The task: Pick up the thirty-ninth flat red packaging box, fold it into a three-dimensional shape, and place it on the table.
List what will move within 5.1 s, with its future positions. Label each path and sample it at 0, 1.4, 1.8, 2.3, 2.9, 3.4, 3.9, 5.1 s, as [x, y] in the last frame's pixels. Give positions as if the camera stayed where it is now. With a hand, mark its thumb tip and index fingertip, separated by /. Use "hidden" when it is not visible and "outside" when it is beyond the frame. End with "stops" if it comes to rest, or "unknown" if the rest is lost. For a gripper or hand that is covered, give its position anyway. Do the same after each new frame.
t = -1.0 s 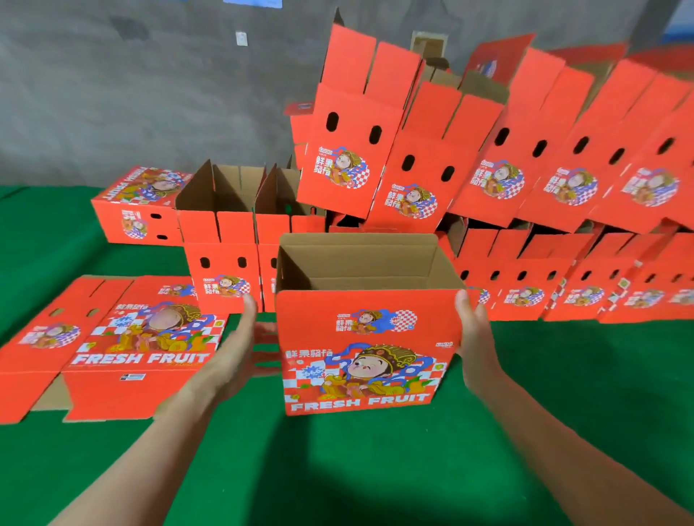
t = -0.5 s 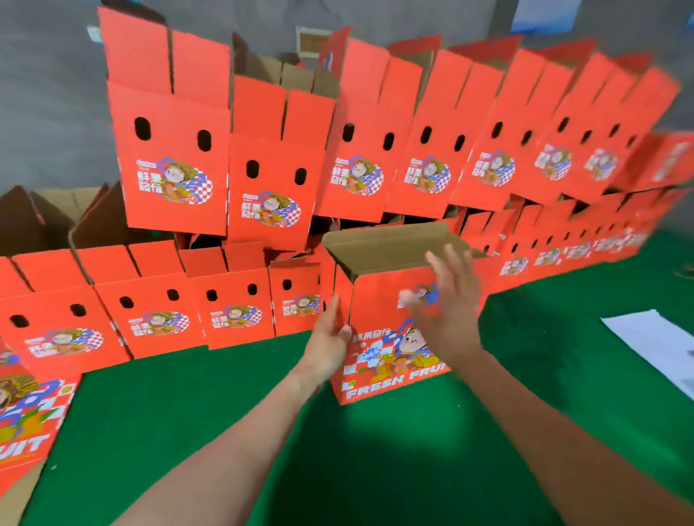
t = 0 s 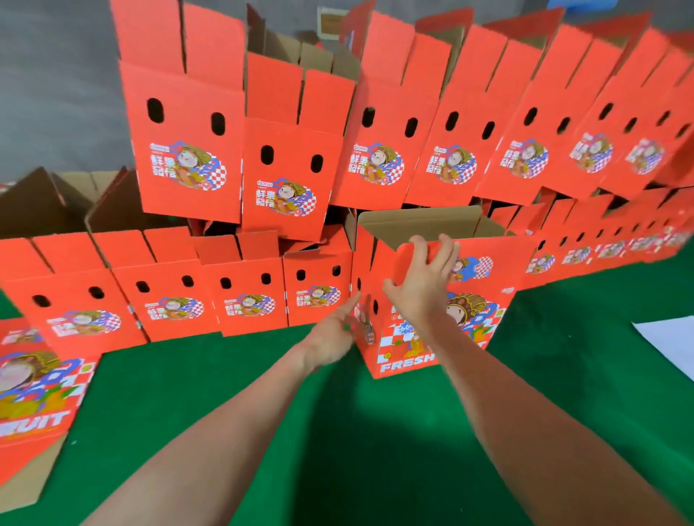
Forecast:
red fresh fruit cardboard box: [432, 293] [417, 316] stops
red fresh fruit cardboard box: [38, 396] outside outside outside outside outside outside outside
red fresh fruit cardboard box: [60, 271] [60, 271] [46, 266] [20, 278] outside stops
left hand: [349, 333]/[359, 291] outside outside outside outside outside outside outside
right hand: [390, 283]/[413, 246] outside [29, 247]/[11, 216] outside outside [244, 290]/[238, 266] [197, 288]/[210, 282] [211, 334]/[222, 332]

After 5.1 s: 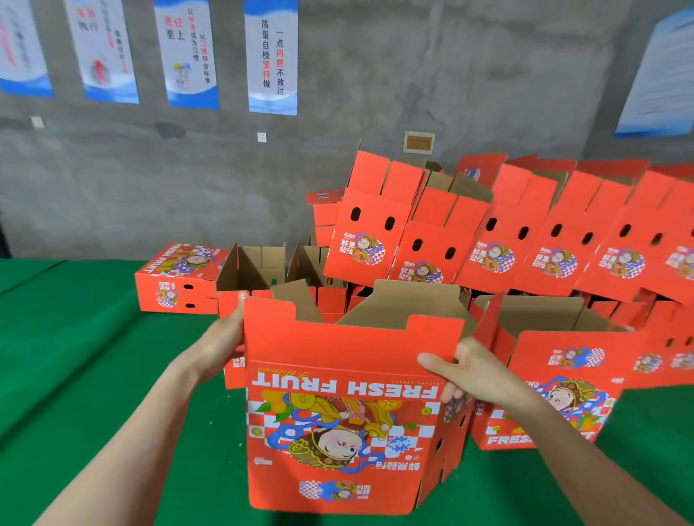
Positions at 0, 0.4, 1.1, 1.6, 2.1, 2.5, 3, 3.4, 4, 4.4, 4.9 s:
red fresh fruit cardboard box: [352, 401] [349, 409] [358, 422] [358, 421] [354, 421] [356, 431] [355, 433] [357, 434] [355, 433] [350, 423] [360, 381]
left hand: [264, 293]/[279, 323] [260, 338]/[266, 336] [281, 359]/[246, 315] [293, 361]/[270, 295] [296, 343]/[311, 311] [293, 345]/[309, 323] [326, 375]/[310, 322] [325, 380]/[311, 331] [243, 357]/[261, 377] [239, 366]/[263, 399] [280, 425]/[279, 382]
right hand: [415, 356]/[418, 358] [447, 324]/[468, 385] [430, 357]/[449, 325] [435, 357]/[388, 317] [429, 361]/[375, 323] [421, 346]/[427, 339] [394, 366]/[402, 332] [393, 370]/[405, 335] [447, 362]/[435, 386] [451, 392]/[434, 401] [432, 414]/[428, 385]

